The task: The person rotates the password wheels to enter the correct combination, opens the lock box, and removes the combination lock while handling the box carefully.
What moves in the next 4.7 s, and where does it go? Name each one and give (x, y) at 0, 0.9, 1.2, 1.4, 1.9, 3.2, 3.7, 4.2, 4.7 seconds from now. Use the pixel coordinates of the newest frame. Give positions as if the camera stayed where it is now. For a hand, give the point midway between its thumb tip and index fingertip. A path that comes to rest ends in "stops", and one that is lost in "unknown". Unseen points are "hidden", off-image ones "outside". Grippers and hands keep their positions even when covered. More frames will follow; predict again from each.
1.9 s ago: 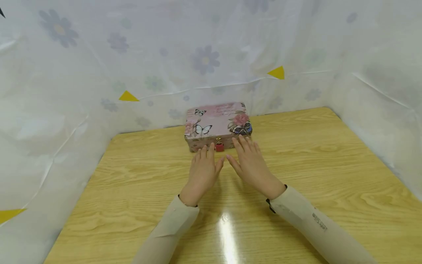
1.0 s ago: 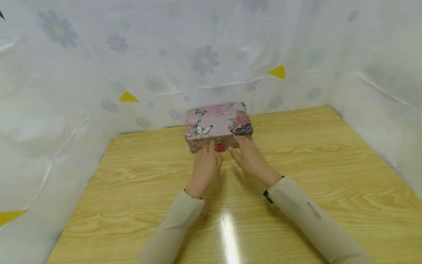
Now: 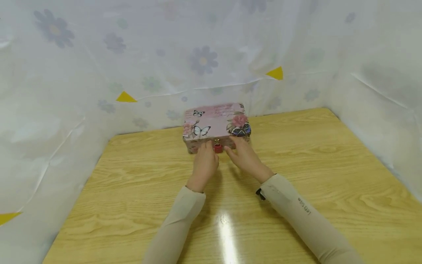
right hand: (229, 142) (228, 143) (228, 143) (227, 145) (225, 147) (224, 149) stops

